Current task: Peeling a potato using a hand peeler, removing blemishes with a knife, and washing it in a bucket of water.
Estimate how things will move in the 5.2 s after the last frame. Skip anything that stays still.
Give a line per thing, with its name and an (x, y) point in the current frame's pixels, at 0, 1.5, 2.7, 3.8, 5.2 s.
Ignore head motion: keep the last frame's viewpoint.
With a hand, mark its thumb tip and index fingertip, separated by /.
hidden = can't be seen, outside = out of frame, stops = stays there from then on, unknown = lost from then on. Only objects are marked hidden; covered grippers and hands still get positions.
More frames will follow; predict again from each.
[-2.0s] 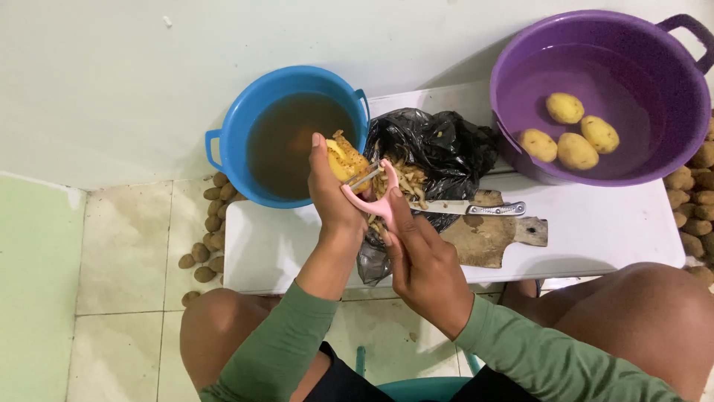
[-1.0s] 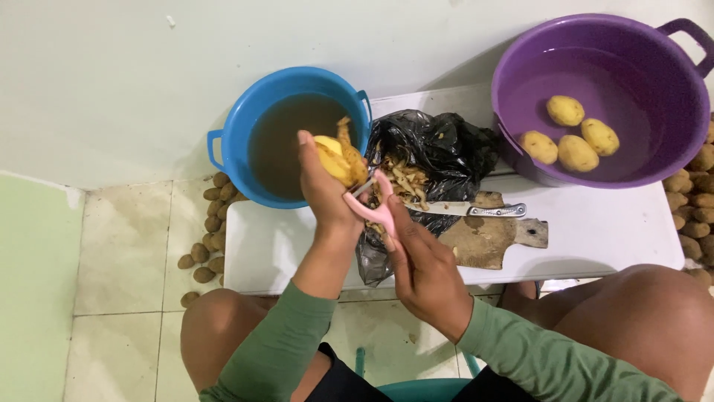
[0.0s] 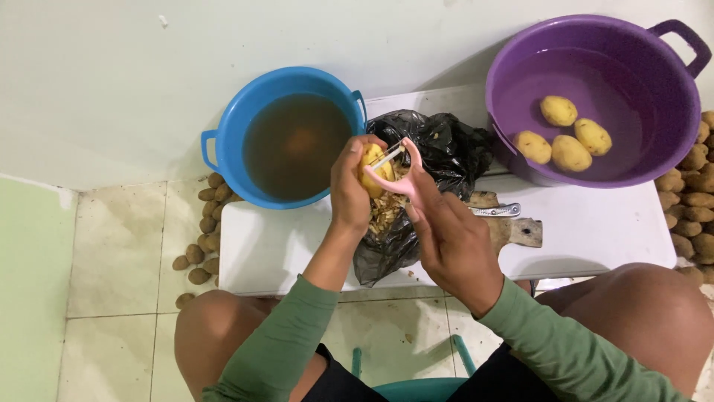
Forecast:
partly peeled yellow potato: (375, 169) (356, 158) (364, 163) (348, 163) (354, 163)
pink Y-shaped peeler: (403, 182) (387, 195) (389, 192) (383, 198) (382, 195)
left hand: (355, 146)/(382, 152) (323, 133)/(361, 142) (333, 133)/(356, 140) (314, 134)/(339, 138) (338, 133)/(353, 140)
right hand: (418, 213)/(420, 171) (398, 229)/(401, 188) (405, 220)/(399, 180) (395, 230)/(392, 189) (396, 225)/(391, 183)

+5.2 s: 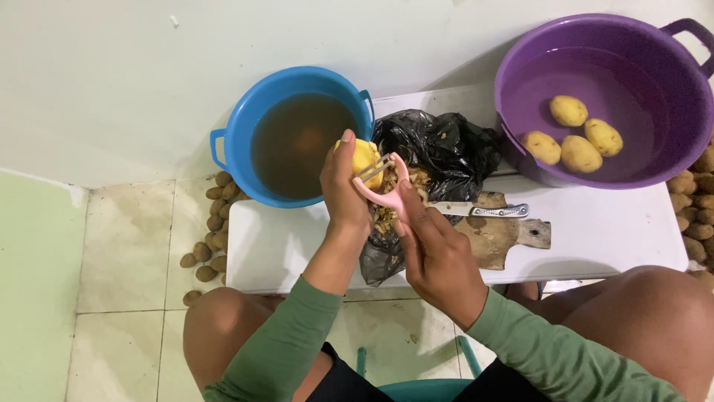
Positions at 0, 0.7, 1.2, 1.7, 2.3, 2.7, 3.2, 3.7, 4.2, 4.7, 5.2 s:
partly peeled yellow potato: (361, 162) (337, 151) (360, 152) (362, 155) (355, 158) (349, 161) (348, 163) (339, 147) (392, 171) (378, 168) (383, 172)
pink Y-shaped peeler: (390, 194) (380, 211) (399, 187) (395, 190) (390, 194) (387, 199) (385, 203) (435, 174) (435, 176) (428, 172) (435, 154)
left hand: (347, 132)/(361, 140) (308, 131)/(326, 132) (338, 129)/(354, 132) (335, 135)/(354, 140) (322, 141)/(347, 150) (315, 148)/(342, 159) (317, 148)/(350, 159) (303, 125)/(335, 135) (376, 153)/(390, 163) (360, 155)/(373, 160) (396, 178)/(388, 149)
right hand: (404, 224)/(400, 183) (395, 242)/(393, 199) (414, 217)/(415, 177) (410, 221)/(406, 181) (405, 225)/(403, 186) (404, 231)/(402, 191) (401, 238)/(402, 197) (446, 206)/(451, 161) (416, 195)/(424, 182) (413, 190)/(420, 191) (435, 186)/(437, 183)

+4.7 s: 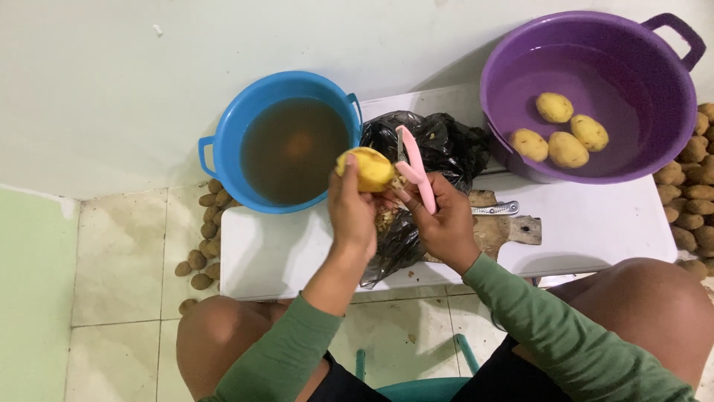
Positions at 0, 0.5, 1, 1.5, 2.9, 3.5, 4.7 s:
partly peeled yellow potato: (366, 170) (372, 174) (379, 181) (360, 181) (356, 182) (352, 171) (340, 172)
pink Y-shaped peeler: (416, 172) (423, 154) (412, 157) (411, 149) (369, 194) (371, 192) (363, 198)
left hand: (348, 158)/(361, 162) (384, 179)/(375, 151) (381, 167)/(373, 163) (343, 174)/(357, 157) (328, 168)/(364, 165) (320, 155)/(359, 155) (313, 144)/(350, 164)
right hand: (402, 191)/(409, 191) (425, 186)/(426, 183) (397, 174)/(398, 174) (408, 165)/(405, 160) (376, 220)/(364, 187) (380, 220)/(369, 188) (376, 231)/(364, 198)

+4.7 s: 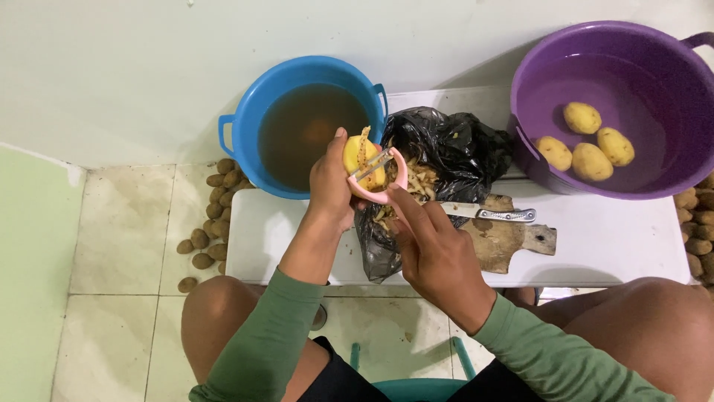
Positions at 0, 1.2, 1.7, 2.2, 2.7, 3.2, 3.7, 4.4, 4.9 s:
partly peeled yellow potato: (364, 163) (321, 142) (375, 160) (378, 158) (377, 157) (375, 158) (344, 150) (361, 154) (375, 154)
pink Y-shaped peeler: (387, 191) (400, 194) (404, 184) (401, 187) (401, 189) (398, 191) (400, 192) (447, 172) (401, 184)
left hand: (340, 131)/(374, 156) (290, 109)/(333, 121) (347, 128)/(389, 132) (352, 131)/(392, 136) (353, 126)/(389, 136) (351, 125)/(390, 138) (314, 114)/(356, 129) (348, 127)/(371, 128) (353, 129)/(377, 134)
right hand: (397, 225)/(388, 191) (409, 222)/(393, 185) (410, 209)/(409, 173) (408, 215)/(405, 181) (409, 220)/(405, 183) (409, 223)/(402, 184) (415, 222)/(406, 188) (462, 187)/(458, 176) (419, 210)/(405, 182)

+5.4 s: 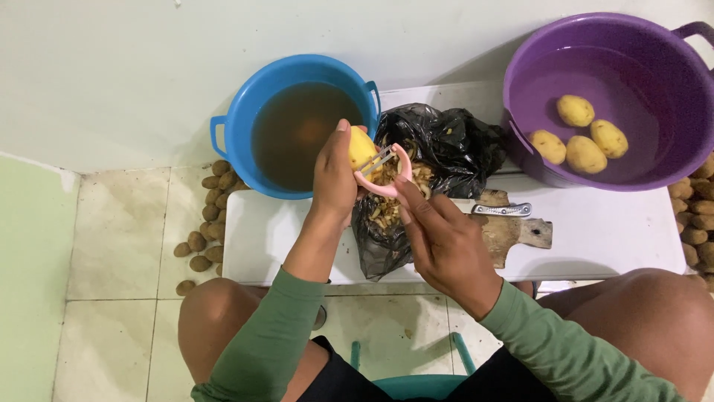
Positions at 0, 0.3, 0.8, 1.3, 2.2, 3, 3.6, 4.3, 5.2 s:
partly peeled yellow potato: (360, 151) (362, 156) (374, 156) (358, 162) (351, 163) (346, 159) (345, 156) (336, 157) (342, 150)
pink Y-shaped peeler: (393, 186) (392, 186) (407, 175) (387, 185) (384, 192) (384, 192) (381, 190) (382, 195) (423, 166)
left hand: (341, 122)/(368, 131) (339, 131)/(366, 142) (358, 132)/(378, 135) (341, 130)/(357, 139) (335, 130)/(355, 138) (319, 134)/(335, 132) (325, 127)/(346, 134) (311, 134)/(318, 132) (333, 135)/(332, 121)
right hand: (407, 213)/(394, 182) (408, 214)/(396, 180) (423, 202)/(413, 168) (403, 216)/(391, 181) (402, 225)/(391, 186) (401, 224)/(392, 187) (399, 222)/(389, 186) (397, 227)/(392, 189) (437, 189)/(431, 167)

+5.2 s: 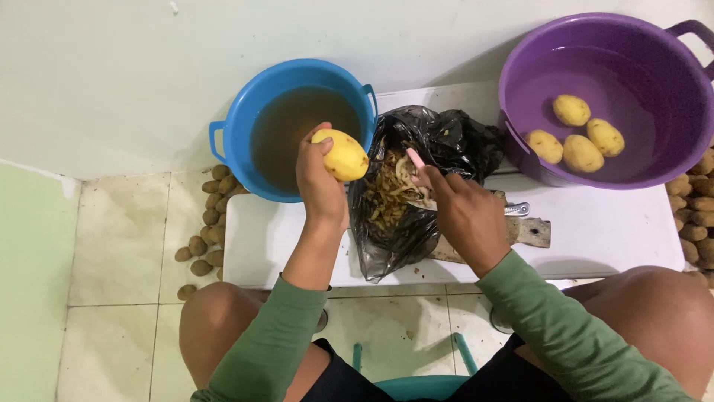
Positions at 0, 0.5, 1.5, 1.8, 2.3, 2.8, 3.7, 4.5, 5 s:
partly peeled yellow potato: (340, 154) (363, 158) (356, 160) (350, 158) (361, 165) (356, 167) (355, 163) (369, 158) (382, 153)
pink Y-shaped peeler: (421, 169) (403, 169) (388, 190) (384, 194) (387, 193) (385, 195) (385, 194) (407, 180) (433, 162)
left hand: (331, 139)/(329, 126) (344, 144)/(357, 124) (344, 131)/(355, 128) (337, 129)/(347, 128) (348, 139)/(364, 136) (347, 138)/(363, 144) (339, 135)/(356, 139) (362, 138)/(380, 131) (364, 142)/(386, 135)
right hand: (435, 191)/(429, 169) (418, 196)/(410, 164) (404, 219)/(389, 185) (402, 223)/(385, 189) (405, 221)/(391, 188) (403, 224)/(386, 191) (409, 225)/(393, 190) (421, 207)/(416, 168) (448, 195)/(460, 148)

